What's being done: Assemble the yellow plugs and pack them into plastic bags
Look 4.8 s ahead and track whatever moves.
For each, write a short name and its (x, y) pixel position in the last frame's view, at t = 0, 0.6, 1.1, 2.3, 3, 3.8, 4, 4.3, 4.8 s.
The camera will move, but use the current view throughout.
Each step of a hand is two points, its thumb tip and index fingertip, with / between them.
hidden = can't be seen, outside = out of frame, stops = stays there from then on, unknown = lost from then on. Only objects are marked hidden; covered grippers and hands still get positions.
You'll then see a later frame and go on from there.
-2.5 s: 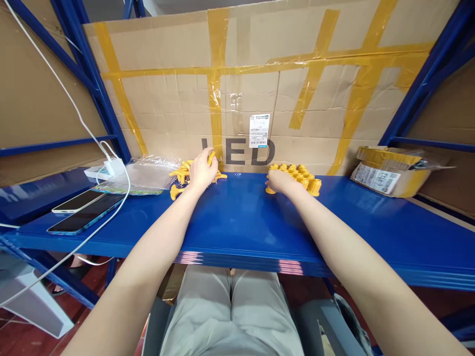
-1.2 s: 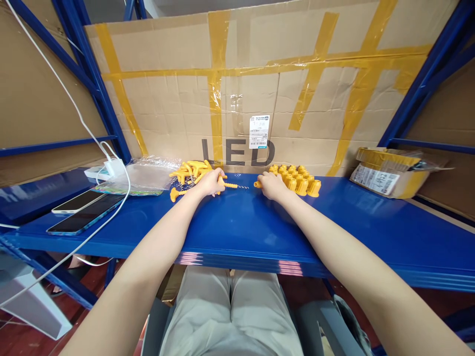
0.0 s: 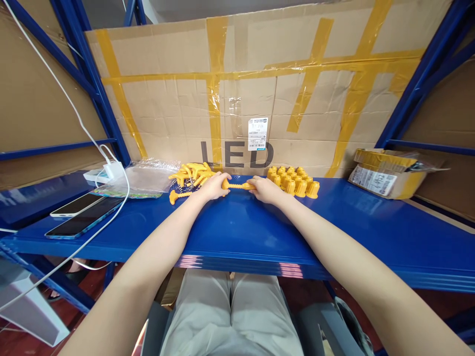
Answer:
right hand: (251, 190)/(247, 185) (249, 192)/(242, 183) (252, 194)/(251, 182) (248, 184)/(252, 184) (248, 186)/(252, 185) (249, 173)/(253, 191) (245, 185)/(250, 186) (245, 191)/(251, 185) (246, 189)/(251, 187)

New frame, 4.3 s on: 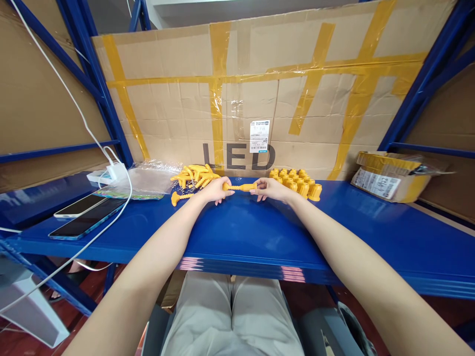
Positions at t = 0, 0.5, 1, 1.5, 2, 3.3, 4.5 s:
right hand: (247, 193)/(253, 188) (247, 192)/(252, 189) (248, 188)/(251, 192) (248, 182)/(255, 194) (247, 181)/(255, 195) (250, 180)/(256, 192) (253, 178)/(255, 193)

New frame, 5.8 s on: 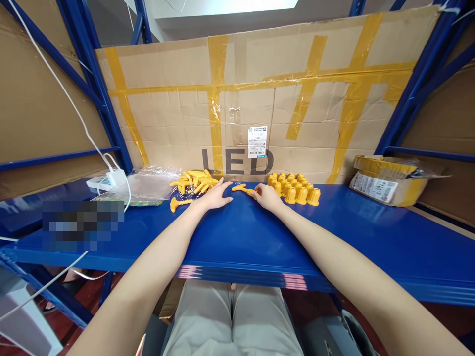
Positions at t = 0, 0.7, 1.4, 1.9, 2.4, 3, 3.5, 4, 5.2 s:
yellow T-handle corkscrew: (241, 189) (251, 185) (262, 182) stops
yellow plastic plug sleeve: (252, 193) (257, 190) (266, 187) (267, 189) (267, 189) (267, 189) hidden hidden hidden
yellow T-handle corkscrew: (177, 204) (177, 204) (177, 204) (177, 204) (174, 202) hidden hidden (230, 199) (227, 199)
yellow plastic plug sleeve: hidden hidden hidden hidden hidden (271, 200) (254, 197) (249, 195) (249, 198)
left hand: (232, 199)/(232, 183) (231, 200)/(232, 188) (232, 201)/(233, 192) (205, 197)/(208, 194) (198, 203)/(202, 195) (190, 204)/(198, 199) (203, 188)/(201, 180) (229, 198)/(236, 195) (219, 202)/(224, 196)
right hand: (250, 192)/(253, 193) (259, 194)/(253, 191) (267, 188)/(261, 191) (275, 183)/(270, 183) unknown

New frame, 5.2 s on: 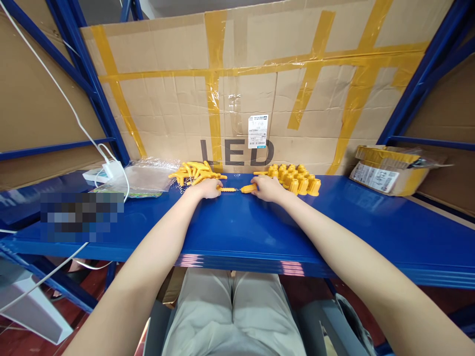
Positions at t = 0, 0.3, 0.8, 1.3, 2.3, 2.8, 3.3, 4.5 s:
left hand: (218, 194)/(224, 188) (223, 195)/(227, 189) (226, 193)/(227, 187) (227, 195)/(226, 187) (230, 195)/(225, 187) (231, 194)/(226, 186) (232, 194)/(226, 186) (234, 191)/(227, 186)
right hand: (254, 191)/(251, 185) (251, 188)/(249, 183) (251, 187)/(250, 182) (251, 187)/(250, 182) (248, 178)/(255, 192) (251, 175)/(253, 190) (251, 176)/(254, 191) (250, 191)/(255, 184)

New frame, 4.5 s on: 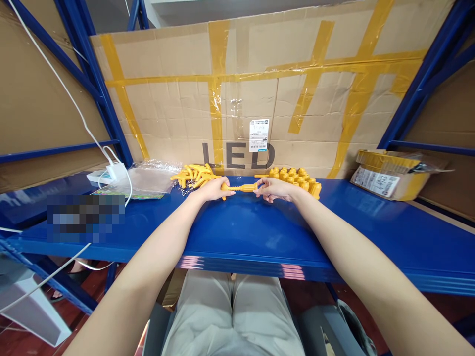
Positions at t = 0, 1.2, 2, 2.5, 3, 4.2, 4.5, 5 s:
left hand: (235, 194)/(228, 189) (238, 195)/(229, 188) (238, 194)/(229, 187) (238, 194)/(228, 186) (238, 195)/(228, 187) (232, 180)/(226, 184) stops
right hand: (251, 194)/(256, 186) (252, 180)/(258, 193) (252, 177)/(256, 194) (252, 178)/(254, 193) (250, 185)/(255, 190) (246, 187)/(249, 187) (247, 192)/(247, 187) (244, 189)/(247, 193)

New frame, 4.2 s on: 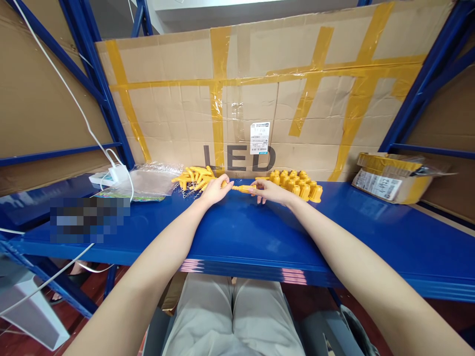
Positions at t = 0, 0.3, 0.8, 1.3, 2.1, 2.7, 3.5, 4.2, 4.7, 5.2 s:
yellow T-handle corkscrew: (232, 187) (233, 187) (234, 188) (236, 186) (245, 166) (258, 178) stops
yellow plastic plug sleeve: (248, 189) (249, 189) (248, 191) (251, 189) (261, 173) (263, 185) stops
left hand: (233, 182)/(227, 186) (233, 183)/(228, 187) (234, 181)/(230, 186) (235, 179)/(232, 184) (229, 173)/(229, 167) (228, 175)/(228, 179) stops
right hand: (247, 190)/(250, 190) (248, 194)/(248, 189) (245, 192)/(248, 196) (247, 186)/(247, 191) (260, 170)/(257, 172) (262, 189)/(259, 183) (262, 185)/(265, 183) (265, 182)/(263, 182) (266, 184)/(265, 186) (275, 186)/(268, 185)

